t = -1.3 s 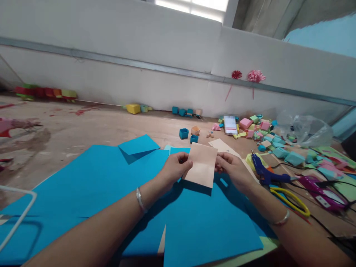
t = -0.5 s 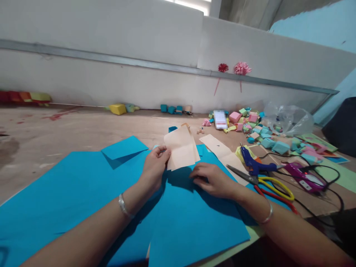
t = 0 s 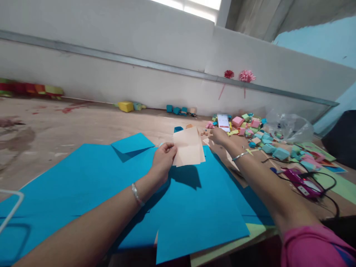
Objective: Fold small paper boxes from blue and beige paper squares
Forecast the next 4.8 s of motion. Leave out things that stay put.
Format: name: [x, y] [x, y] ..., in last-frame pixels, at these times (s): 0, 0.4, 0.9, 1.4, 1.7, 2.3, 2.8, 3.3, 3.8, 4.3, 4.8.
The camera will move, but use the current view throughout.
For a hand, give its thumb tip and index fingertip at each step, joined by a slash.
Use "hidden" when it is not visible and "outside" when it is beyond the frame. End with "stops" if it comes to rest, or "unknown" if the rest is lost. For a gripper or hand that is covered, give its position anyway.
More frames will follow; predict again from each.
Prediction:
beige paper squares stack: [188, 146] [183, 147] [180, 144] [177, 146] [170, 153] stops
beige rectangular paper sheet: hidden hidden [216, 118] [210, 144] [215, 139] [195, 185] [194, 193] [201, 177] [210, 173] [194, 194] [193, 196]
beige paper with clipped corner: hidden hidden [209, 129] [201, 157] stops
left hand: [179, 148]/[179, 147] [174, 147]/[175, 144] [172, 144]/[172, 142] [167, 142]/[168, 139] [167, 137]/[169, 135] [190, 177]/[194, 174] [193, 180]/[196, 181] [193, 166]/[193, 171] [205, 184]/[201, 187] [187, 207]/[187, 215] [186, 207]/[186, 212]

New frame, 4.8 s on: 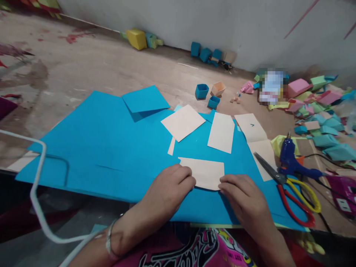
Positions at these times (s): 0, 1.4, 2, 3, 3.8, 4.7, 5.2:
beige rectangular paper sheet: [202, 174] [206, 176] [206, 178] [208, 180] [207, 180] [205, 180] [206, 177]
left hand: [193, 185]/[192, 186] [196, 178]/[193, 180] [196, 186]/[190, 189] [194, 177]/[190, 183] [192, 174]/[188, 178] [190, 173]/[186, 173] [212, 215]/[216, 188]
right hand: [225, 190]/[218, 187] [224, 187]/[224, 191] [227, 195]/[224, 194] [225, 186]/[223, 182] [222, 183]/[224, 187] [223, 181]/[227, 183] [223, 180]/[228, 184]

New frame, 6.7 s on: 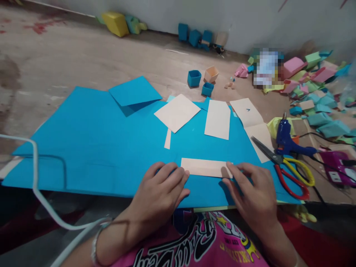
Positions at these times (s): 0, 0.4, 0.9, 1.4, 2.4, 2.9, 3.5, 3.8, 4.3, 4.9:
beige rectangular paper sheet: [206, 168] [206, 174] [207, 175] [206, 177] [208, 188] [212, 170] [208, 167] [210, 167] [221, 166] [200, 169]
left hand: [189, 186]/[190, 175] [197, 177]/[197, 159] [189, 178]/[193, 174] [189, 187]/[192, 178] [207, 178]/[199, 185] [195, 166]/[198, 168] [208, 172]/[204, 168] [203, 173]/[210, 171] [214, 197]/[219, 175] [180, 193]/[184, 180]
right hand: [227, 178]/[227, 164] [222, 175]/[217, 163] [229, 181]/[221, 176] [231, 186]/[221, 178] [216, 192]/[212, 184] [234, 167]/[224, 161] [225, 167]/[220, 162] [239, 182]/[227, 173] [229, 182]/[219, 171] [229, 179]/[218, 171]

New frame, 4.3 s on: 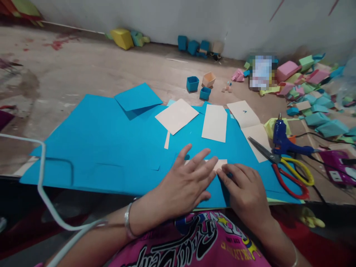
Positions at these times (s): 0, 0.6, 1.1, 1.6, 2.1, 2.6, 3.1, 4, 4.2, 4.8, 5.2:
beige rectangular paper sheet: [218, 165] [198, 168] [203, 161] [202, 173] [204, 169] [205, 169] [205, 165] stops
left hand: [211, 194]/[216, 174] [178, 190]/[183, 178] [186, 183]/[192, 172] [186, 181]/[195, 178] [192, 175]/[186, 176] [192, 172]/[185, 174] [194, 166]/[187, 169] [191, 166]/[186, 169] stops
right hand: [226, 181]/[216, 170] [226, 177]/[215, 170] [225, 172]/[220, 166] [224, 184]/[216, 183] [222, 179]/[223, 182] [221, 178]/[224, 182] [222, 174]/[224, 176] stops

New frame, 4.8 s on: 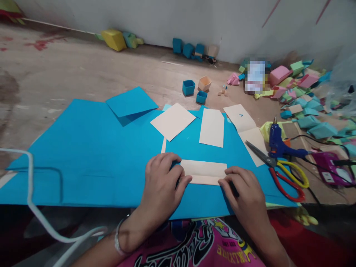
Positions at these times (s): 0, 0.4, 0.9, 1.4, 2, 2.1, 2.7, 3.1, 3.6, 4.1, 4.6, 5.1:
beige rectangular paper sheet: [204, 173] [204, 173] [204, 172] [204, 173] [204, 172] [205, 173] [205, 172] [204, 173] [205, 175] [209, 177] [210, 176] [213, 180]
left hand: [188, 174]/[182, 178] [188, 174]/[182, 178] [188, 174]/[182, 179] [187, 174]/[182, 179] [187, 174]/[181, 176] [185, 173]/[179, 174] [206, 212]/[211, 183] [193, 207]/[190, 183] [193, 213]/[185, 185] [192, 212]/[191, 185] [191, 212]/[196, 183] [196, 202]/[198, 177]
right hand: [223, 181]/[224, 183] [224, 181]/[224, 182] [224, 181]/[225, 183] [224, 181]/[225, 183] [224, 181]/[224, 179] [225, 182]/[225, 182] [223, 182]/[222, 183] [223, 182]/[223, 184] [216, 196]/[206, 185] [245, 200]/[230, 190] [237, 200]/[224, 189] [228, 183]/[230, 162]

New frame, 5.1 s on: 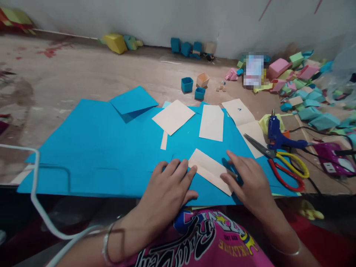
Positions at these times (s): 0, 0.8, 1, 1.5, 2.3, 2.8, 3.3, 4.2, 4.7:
beige rectangular paper sheet: [211, 171] [227, 156] [213, 160] [208, 178] [207, 173] stops
left hand: [195, 192]/[197, 168] [213, 180]/[213, 167] [207, 174]/[212, 171] [202, 174]/[199, 176] [196, 180]/[191, 183] [191, 174]/[184, 180] [191, 175]/[185, 181] [190, 174]/[184, 180] [189, 178]/[185, 183]
right hand: [226, 173]/[227, 153] [233, 176]/[251, 153] [221, 192]/[221, 170] [229, 180]/[221, 178] [224, 179]/[223, 180] [222, 174]/[226, 178] [225, 176]/[228, 180] stops

